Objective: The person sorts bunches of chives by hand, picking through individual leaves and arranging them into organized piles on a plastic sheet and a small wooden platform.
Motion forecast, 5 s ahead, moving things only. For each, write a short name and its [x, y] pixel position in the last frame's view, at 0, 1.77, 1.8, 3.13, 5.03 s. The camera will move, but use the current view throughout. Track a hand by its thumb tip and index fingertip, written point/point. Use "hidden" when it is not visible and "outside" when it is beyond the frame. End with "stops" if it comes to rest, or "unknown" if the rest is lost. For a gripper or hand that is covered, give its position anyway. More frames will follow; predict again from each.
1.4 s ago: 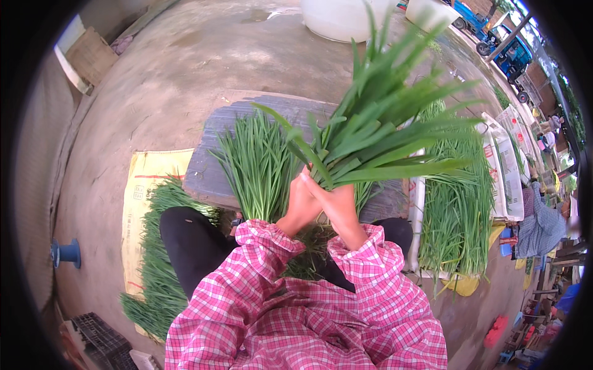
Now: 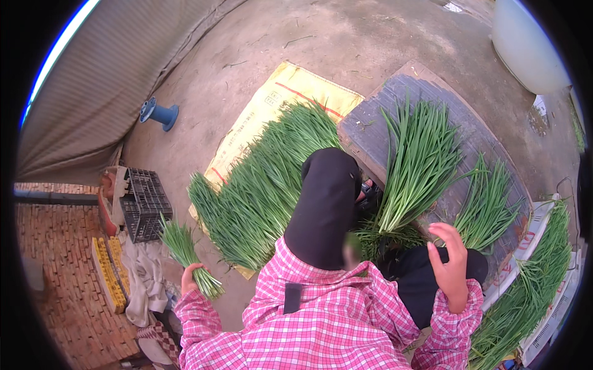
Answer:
bunch of green chives: [187, 255] [202, 240] [202, 241] [190, 253] [262, 278]
left hand: [200, 262]/[202, 263] [214, 257]/[214, 255] [213, 259]/[214, 256] [209, 277]/[206, 273] [287, 341]/[286, 331]
right hand: [434, 245]/[436, 232] [421, 310]/[420, 302] [417, 308]/[415, 300] [426, 247]/[427, 237] [263, 289]/[246, 301]

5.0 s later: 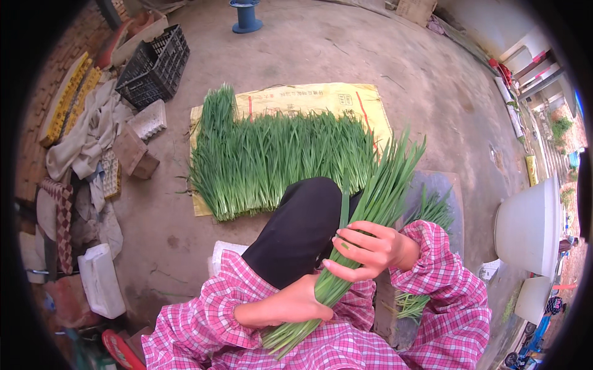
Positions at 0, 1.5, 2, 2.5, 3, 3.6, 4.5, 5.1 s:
bunch of green chives: [357, 245] [307, 209] [298, 161] [288, 106] [253, 107] [249, 109] [231, 109] [236, 107]
left hand: [332, 317]/[333, 305] [302, 271]/[307, 260] [268, 173]/[255, 163] [152, 190]/[149, 183] [130, 255]/[129, 258] [147, 247]/[149, 250] [153, 249]/[154, 251] [159, 252]/[160, 254]
right hand: [344, 255]/[329, 259] [297, 214]/[285, 214] [298, 148]/[288, 142] [277, 107]/[281, 108] [246, 104]/[250, 106] [241, 111]/[252, 99] [228, 112]/[234, 94] [205, 197]/[204, 196]

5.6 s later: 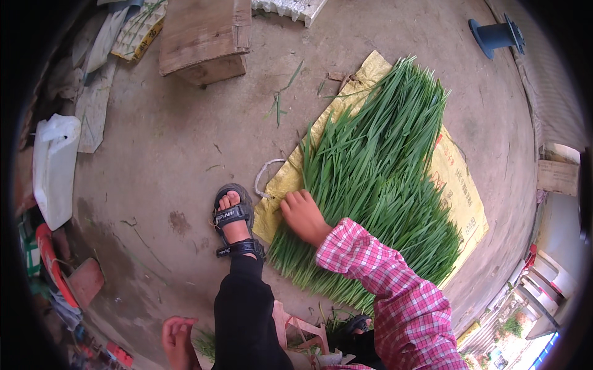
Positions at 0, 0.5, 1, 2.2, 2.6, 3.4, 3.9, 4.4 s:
left hand: [182, 327]/[180, 320] [186, 332]/[182, 322] outside/[166, 356] outside/[460, 369] outside/[442, 369] outside/[381, 357] outside outside
right hand: [289, 211]/[287, 204] [285, 206]/[281, 194] [327, 293]/[321, 281] outside outside [373, 369]/[369, 362] outside/[367, 367] outside

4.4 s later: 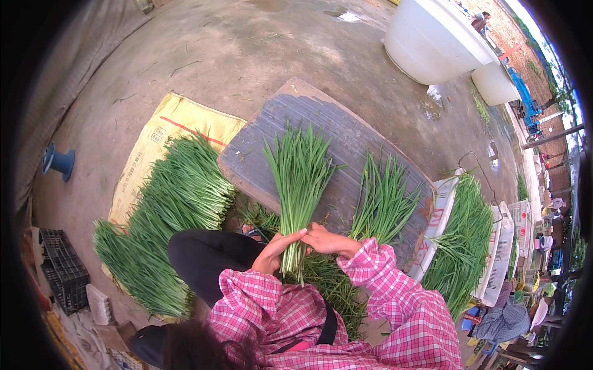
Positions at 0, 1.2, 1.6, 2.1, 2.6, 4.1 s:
bunch of green chives: [298, 194] [365, 170] [368, 154] [346, 161] [365, 166] [294, 161]
left hand: [303, 231]/[304, 234] [316, 242]/[304, 199] [321, 234]/[308, 192] [317, 215]/[310, 184] [323, 227]/[309, 183] [308, 239]/[286, 220]
right hand: [300, 235]/[295, 241] [322, 235]/[319, 195] [311, 210]/[315, 196] [301, 205]/[304, 193] [307, 214]/[314, 195] [330, 237]/[337, 232]

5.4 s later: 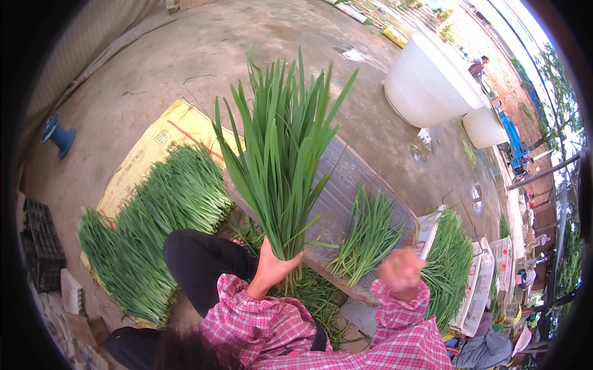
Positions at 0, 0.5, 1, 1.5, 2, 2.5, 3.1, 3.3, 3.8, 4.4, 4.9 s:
bunch of green chives: [283, 180] [275, 186] [287, 188] [278, 189] [311, 185] [347, 197] [139, 180] [125, 185] [122, 282] [119, 286] [115, 294]
left hand: [300, 255]/[288, 232] [297, 262]/[293, 238] [301, 264]/[299, 245] [299, 267]/[295, 236] [293, 253]/[276, 219] [286, 253]/[284, 218] [179, 296]/[113, 274] [135, 333]/[100, 322] [63, 324]/[53, 314] [148, 323]/[151, 299] [145, 320]/[144, 308]
right hand: [383, 274]/[378, 271] [326, 252]/[320, 234] [298, 264]/[295, 212] [312, 247]/[301, 210] [274, 249]/[283, 220] [294, 240]/[297, 216] [124, 228]/[126, 206] [115, 206]/[118, 192] [129, 266]/[118, 265] [130, 303]/[122, 304] [119, 310]/[106, 339]

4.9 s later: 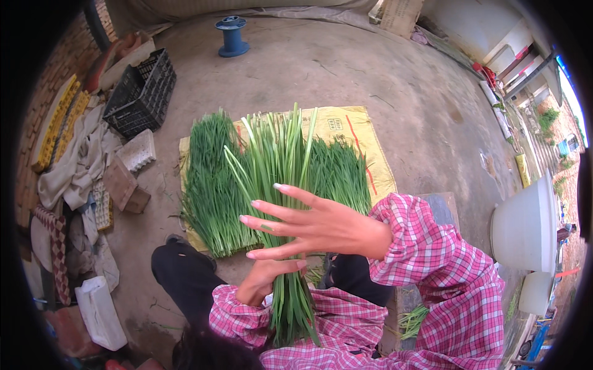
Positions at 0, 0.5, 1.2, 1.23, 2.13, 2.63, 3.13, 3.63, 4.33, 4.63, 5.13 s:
bunch of green chives: [283, 217] [305, 200] [322, 195] [323, 195] [281, 159] [245, 142] [239, 138] [233, 139] stops
left hand: [303, 262]/[305, 251] [295, 234]/[279, 213] [319, 255]/[298, 207] [314, 255]/[293, 207] [144, 225]/[140, 216] [140, 241]/[134, 240] [192, 248]/[192, 247] [193, 248]/[192, 248] [191, 248]/[190, 246] [188, 246]/[186, 244] [139, 216]/[137, 216]
right hand: [296, 237]/[252, 249] [293, 244]/[299, 203] [307, 207]/[301, 195] [308, 205]/[302, 194] [279, 151]/[279, 154] [245, 133]/[247, 136] [242, 134]/[249, 126] [237, 138]/[245, 127] [235, 141]/[241, 131] [239, 138]/[254, 125] [281, 153]/[271, 147]

